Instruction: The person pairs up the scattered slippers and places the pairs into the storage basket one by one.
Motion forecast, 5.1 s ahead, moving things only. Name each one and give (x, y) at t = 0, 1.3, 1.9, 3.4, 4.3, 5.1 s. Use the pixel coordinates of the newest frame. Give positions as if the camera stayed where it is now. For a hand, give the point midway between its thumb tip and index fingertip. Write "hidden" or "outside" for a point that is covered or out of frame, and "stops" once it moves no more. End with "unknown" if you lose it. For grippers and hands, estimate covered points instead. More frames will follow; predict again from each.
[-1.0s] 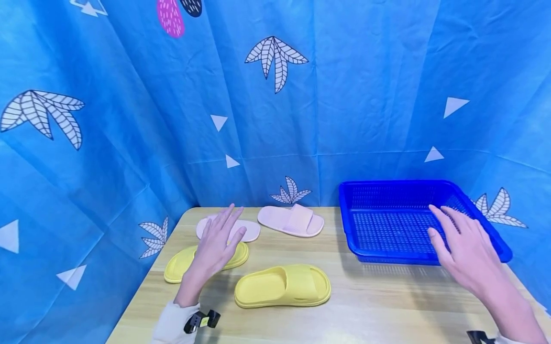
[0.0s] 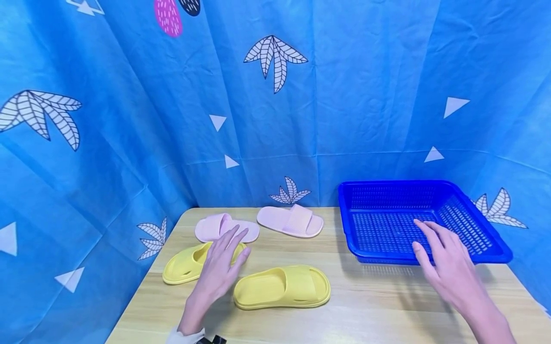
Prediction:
left hand: (244, 241) (216, 245) (202, 248) (202, 255) (201, 259) (201, 260)
right hand: (412, 233) (377, 244) (356, 248) (311, 261) (288, 286) (288, 289)

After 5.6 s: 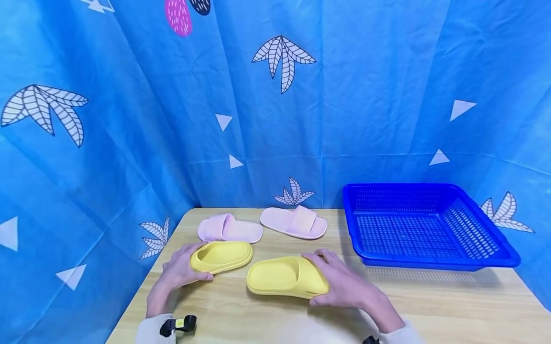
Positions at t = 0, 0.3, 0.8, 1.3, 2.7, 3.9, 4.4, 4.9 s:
yellow slipper: (211, 260) (211, 255) (211, 241) (215, 239) (250, 225) (272, 230) (281, 233) (287, 235)
yellow slipper: (295, 277) (301, 269) (320, 253) (336, 247) (355, 234) (344, 237) (340, 240) (337, 242)
left hand: (205, 260) (204, 255) (206, 243) (210, 240) (241, 226) (263, 232) (271, 235) (278, 238)
right hand: (303, 280) (309, 273) (326, 258) (343, 251) (366, 241) (361, 243) (358, 245) (356, 247)

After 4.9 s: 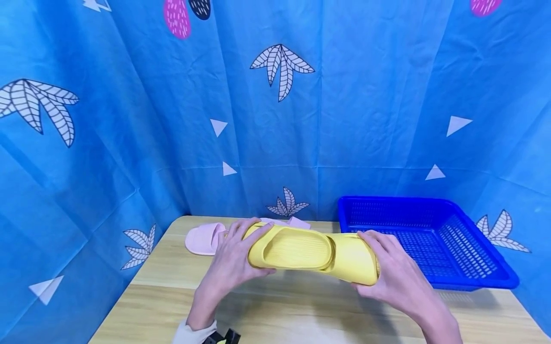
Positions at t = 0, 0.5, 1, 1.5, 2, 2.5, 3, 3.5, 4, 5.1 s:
yellow slipper: (281, 247) (288, 251) (290, 252) (292, 253) (291, 253) (293, 253) (291, 246) (294, 247) (299, 250) (310, 244)
yellow slipper: (334, 256) (329, 257) (326, 257) (325, 257) (324, 256) (321, 258) (315, 250) (318, 250) (324, 253) (334, 245)
left hand: (271, 250) (278, 252) (283, 253) (287, 254) (288, 254) (292, 256) (290, 250) (291, 250) (294, 253) (299, 248)
right hand: (354, 261) (350, 262) (345, 262) (343, 263) (340, 262) (335, 262) (326, 253) (327, 254) (334, 256) (360, 251)

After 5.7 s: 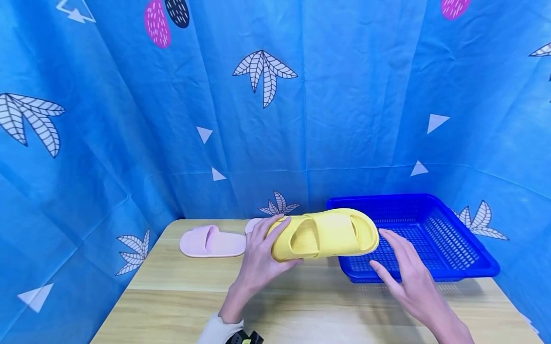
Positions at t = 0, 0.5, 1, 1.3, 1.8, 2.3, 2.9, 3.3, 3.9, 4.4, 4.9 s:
yellow slipper: (306, 237) (314, 230) (322, 227) (328, 226) (336, 223) (344, 222) (351, 221) (357, 219) (369, 218) (380, 217) (391, 226)
yellow slipper: (327, 234) (334, 226) (343, 223) (349, 223) (358, 219) (366, 219) (372, 218) (379, 218) (391, 216) (402, 216) (412, 225)
left hand: (293, 242) (300, 236) (309, 233) (315, 232) (323, 229) (331, 228) (338, 226) (344, 225) (355, 222) (365, 220) (378, 226)
right hand: (374, 249) (387, 255) (398, 264) (404, 269) (411, 271) (413, 272) (419, 273) (419, 274) (414, 277) stops

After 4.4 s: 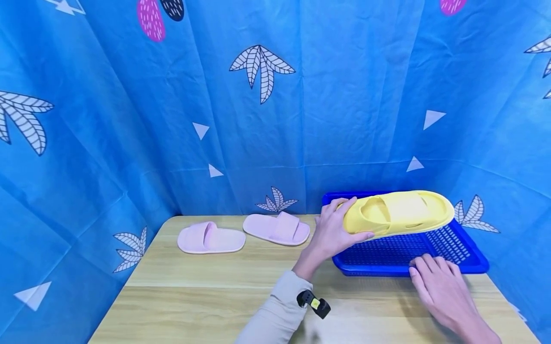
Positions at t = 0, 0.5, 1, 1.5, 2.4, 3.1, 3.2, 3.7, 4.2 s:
yellow slipper: (377, 214) (388, 223) (389, 232) (385, 243) (385, 249) stops
yellow slipper: (399, 212) (408, 221) (409, 233) (407, 247) (406, 252) stops
left hand: (363, 216) (375, 222) (378, 229) (380, 243) (377, 249) (364, 244) (360, 244) (332, 243) (294, 238)
right hand: (409, 271) (409, 270) (409, 269) (410, 271) (409, 271) (409, 270) (410, 271) (405, 263) (383, 250)

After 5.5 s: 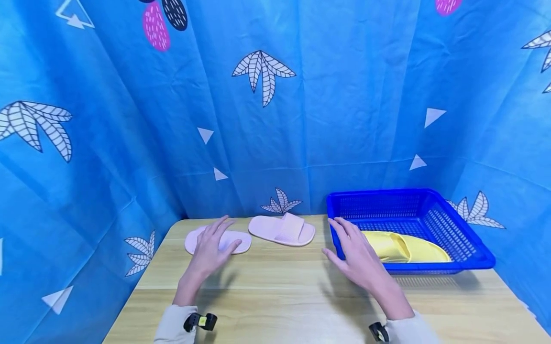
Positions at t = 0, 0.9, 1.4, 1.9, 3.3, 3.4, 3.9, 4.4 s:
left hand: (233, 232) (216, 231) (216, 234) (217, 237) (213, 242) stops
right hand: (323, 235) (293, 229) (285, 227) (283, 228) (283, 233) (284, 234) (283, 229) (286, 222)

